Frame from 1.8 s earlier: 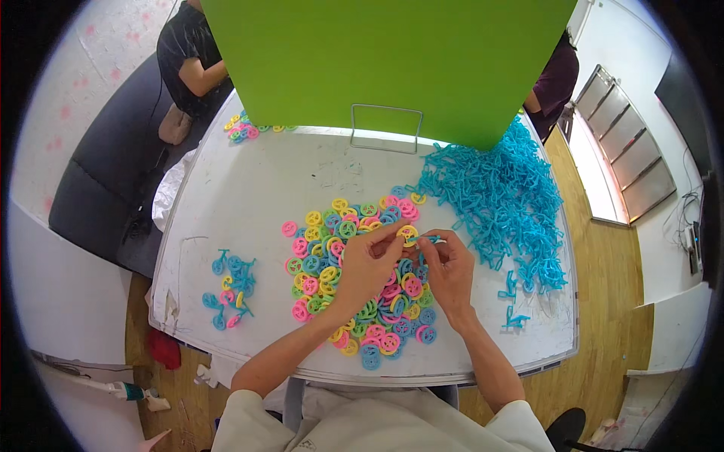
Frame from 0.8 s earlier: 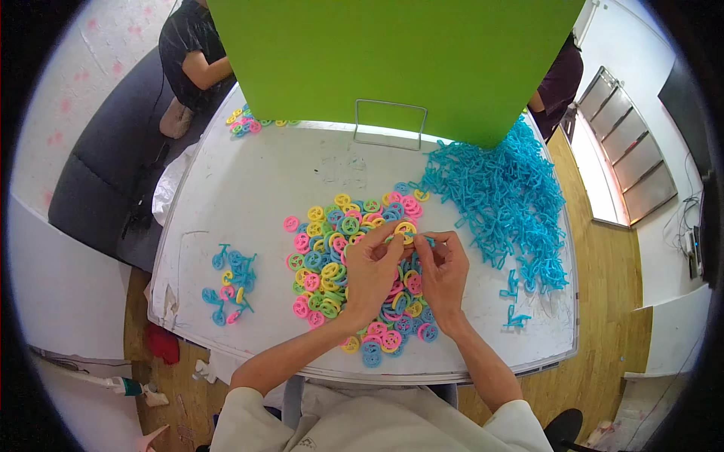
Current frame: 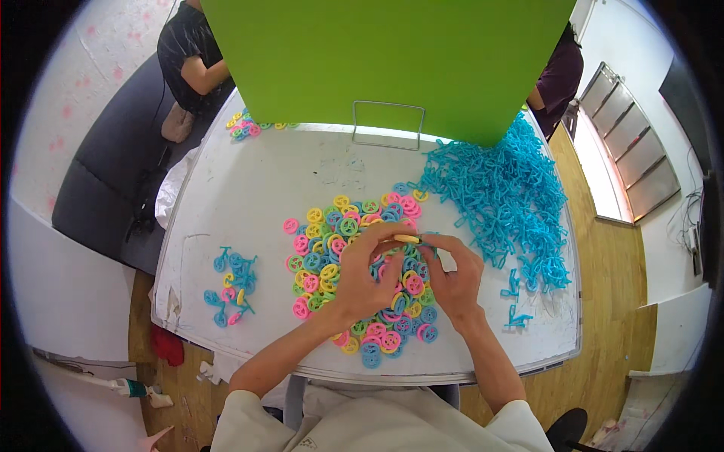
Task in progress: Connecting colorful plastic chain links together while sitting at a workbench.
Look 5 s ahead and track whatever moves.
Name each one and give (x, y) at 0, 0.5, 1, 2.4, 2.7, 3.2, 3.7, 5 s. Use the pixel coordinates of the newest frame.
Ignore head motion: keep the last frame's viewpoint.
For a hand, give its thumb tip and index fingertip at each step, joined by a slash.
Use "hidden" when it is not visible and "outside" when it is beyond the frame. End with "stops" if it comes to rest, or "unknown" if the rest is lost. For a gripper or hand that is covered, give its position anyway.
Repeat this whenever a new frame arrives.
blue toy bicycle frame: (422, 243) (428, 248) (425, 238) (419, 246) (426, 245) (285, 246) (239, 264) (239, 264)
yellow plastic wheel: (406, 238) (418, 244) hidden (419, 268) hidden hidden hidden hidden
yellow plastic wheel: hidden (350, 206) (352, 217) (402, 245) (401, 244) hidden hidden hidden
blue toy bicycle frame: hidden hidden hidden hidden hidden hidden (489, 224) (423, 252)
left hand: (397, 246)/(406, 231) (351, 213)/(349, 199) (345, 215)/(344, 207) (386, 245)/(404, 231) (387, 246)/(399, 231) (268, 251)/(275, 241) (308, 251)/(308, 236) (395, 246)/(394, 242)
right hand: (426, 251)/(426, 237) (423, 256)/(419, 239) (423, 245)/(423, 235) (422, 244)/(413, 247) (423, 247)/(425, 244) (451, 234)/(455, 219) (477, 221)/(486, 213) (411, 255)/(415, 258)

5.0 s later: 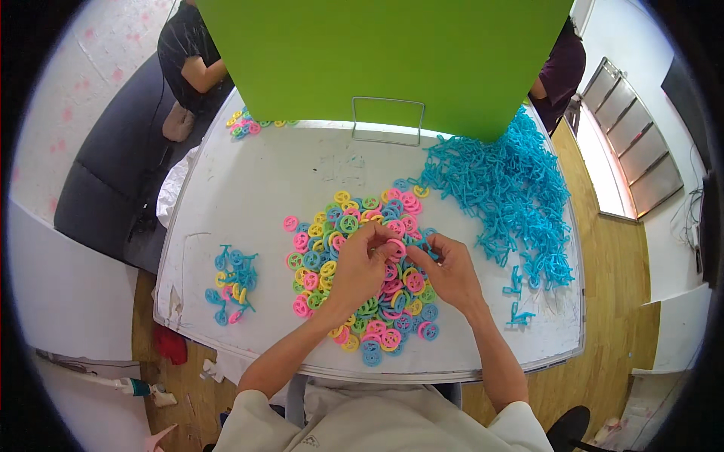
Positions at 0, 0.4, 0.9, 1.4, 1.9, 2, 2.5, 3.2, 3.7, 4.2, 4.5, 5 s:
blue toy bicycle frame: (423, 249) (424, 249) (415, 257) (414, 245) (411, 253) (414, 250) (413, 246) (424, 246) (403, 252) (401, 253) (410, 243) (409, 246)
left hand: (394, 243)/(393, 239) (394, 244)/(393, 241) (391, 244)/(390, 241) (392, 238)/(395, 228) (395, 243)/(400, 229) (395, 242)/(400, 230) (393, 244)/(397, 232) (396, 243)/(402, 235) (390, 254)/(394, 243) (387, 258)/(391, 252) (389, 254)/(396, 244) (392, 241)/(395, 232)
right hand: (411, 252)/(415, 255) (409, 254)/(420, 256) (407, 250)/(403, 264) (410, 250)/(411, 232) (413, 253)/(415, 247) (413, 252)/(417, 245) (412, 249)/(420, 245) (419, 247)/(421, 238) (417, 255)/(412, 251) (419, 256)/(411, 259) (421, 250)/(418, 242) (418, 262)/(426, 210)

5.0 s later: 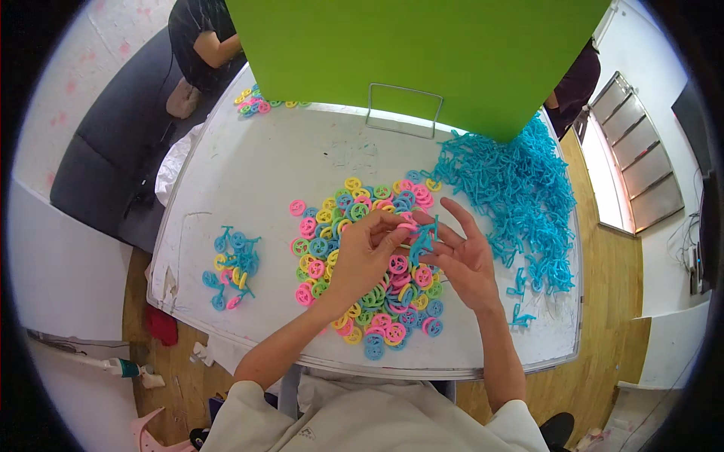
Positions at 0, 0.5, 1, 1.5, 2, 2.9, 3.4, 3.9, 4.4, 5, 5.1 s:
blue toy bicycle frame: (424, 240) (439, 234) (438, 231) (434, 237) (426, 250) (429, 240) (436, 239) (305, 226) hidden hidden hidden
blue toy bicycle frame: hidden hidden hidden hidden hidden hidden hidden hidden (508, 224) (458, 225) (453, 231)
left hand: (405, 232)/(409, 224) (402, 263)/(400, 251) (403, 265)/(408, 247) (409, 235)/(406, 231) (399, 235)/(399, 235) (398, 246)/(419, 225) (395, 243)/(415, 224) (290, 226)/(297, 217) (303, 242)/(307, 226) (406, 224)/(406, 218) (409, 224)/(410, 222)
right hand: (433, 256)/(443, 204) (446, 237)/(449, 222) (445, 235)/(453, 208) (440, 247)/(446, 218) (420, 255)/(420, 242) (426, 244)/(420, 246) (424, 242)/(430, 243) (475, 242)/(484, 226) (505, 227)/(506, 218) (472, 232)/(465, 213) (458, 240)/(454, 221)

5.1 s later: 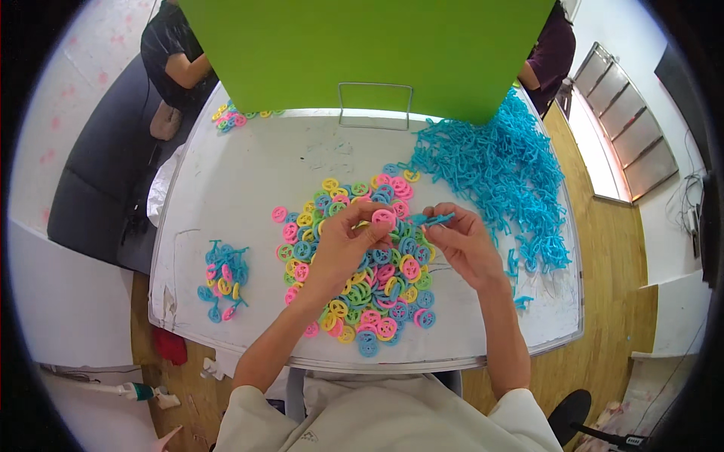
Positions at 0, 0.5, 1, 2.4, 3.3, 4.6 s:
blue toy bicycle frame: (430, 220) (411, 230) (408, 235) (413, 230) (417, 214) (422, 222)
left hand: (384, 219)/(386, 216) (381, 220)/(389, 218) (385, 229)/(391, 219) (374, 231)/(385, 217) (380, 233)/(389, 219) (386, 220)/(386, 218)
right hand: (435, 229)/(430, 210) (407, 239)/(405, 223) (404, 241)/(401, 234) (405, 229)/(407, 235) (412, 222)/(414, 209) (409, 226)/(412, 210)

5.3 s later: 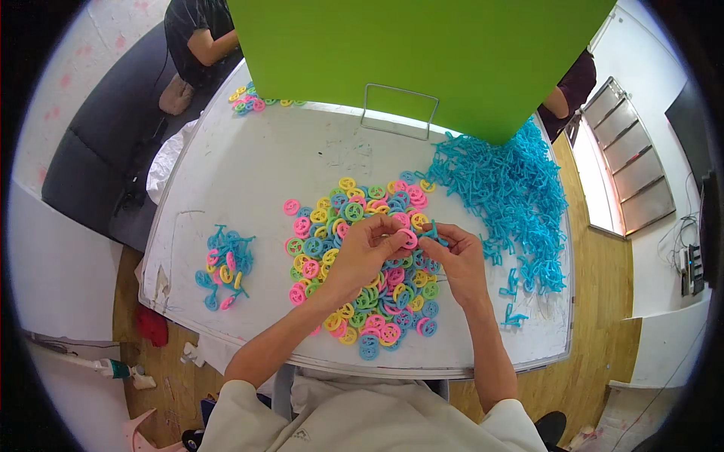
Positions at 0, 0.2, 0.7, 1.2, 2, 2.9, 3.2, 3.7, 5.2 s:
blue toy bicycle frame: (432, 235) (430, 235) (425, 239) (424, 239) (431, 238) (418, 241) (307, 225) hidden hidden
pink plastic wheel: (406, 238) (403, 232) (400, 237) (399, 239) (411, 236) (402, 234) (298, 204) hidden hidden
blue toy bicycle frame: hidden hidden hidden hidden hidden hidden hidden (506, 224) (428, 238)
left hand: (405, 234)/(406, 230) (403, 228)/(404, 224) (400, 235)/(399, 231) (399, 236)/(397, 233) (403, 235)/(409, 224) (395, 227)/(399, 221) (288, 192)/(304, 188) (251, 229)/(253, 215) (393, 232)/(394, 231)
right hand: (422, 243)/(423, 226) (423, 242)/(422, 229) (414, 246)/(417, 235) (414, 244)/(415, 242) (421, 241)/(425, 234) (415, 242)/(421, 234) (460, 237)/(465, 216) (498, 232)/(506, 220) (419, 242)/(424, 241)

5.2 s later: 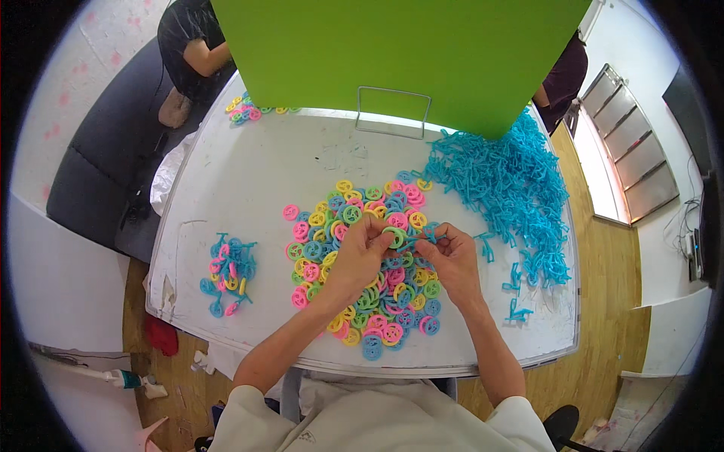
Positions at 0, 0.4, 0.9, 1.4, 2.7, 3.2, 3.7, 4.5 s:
green plastic wheel: (393, 237) (403, 236) (405, 238) (399, 237) hidden (445, 239) hidden hidden
left hand: (390, 232)/(392, 231) (392, 236)/(408, 216) (390, 239)/(408, 221) (392, 230)/(404, 219) (397, 227)/(402, 223) (398, 233)/(401, 230) (388, 236)/(388, 234) (394, 233)/(398, 221)

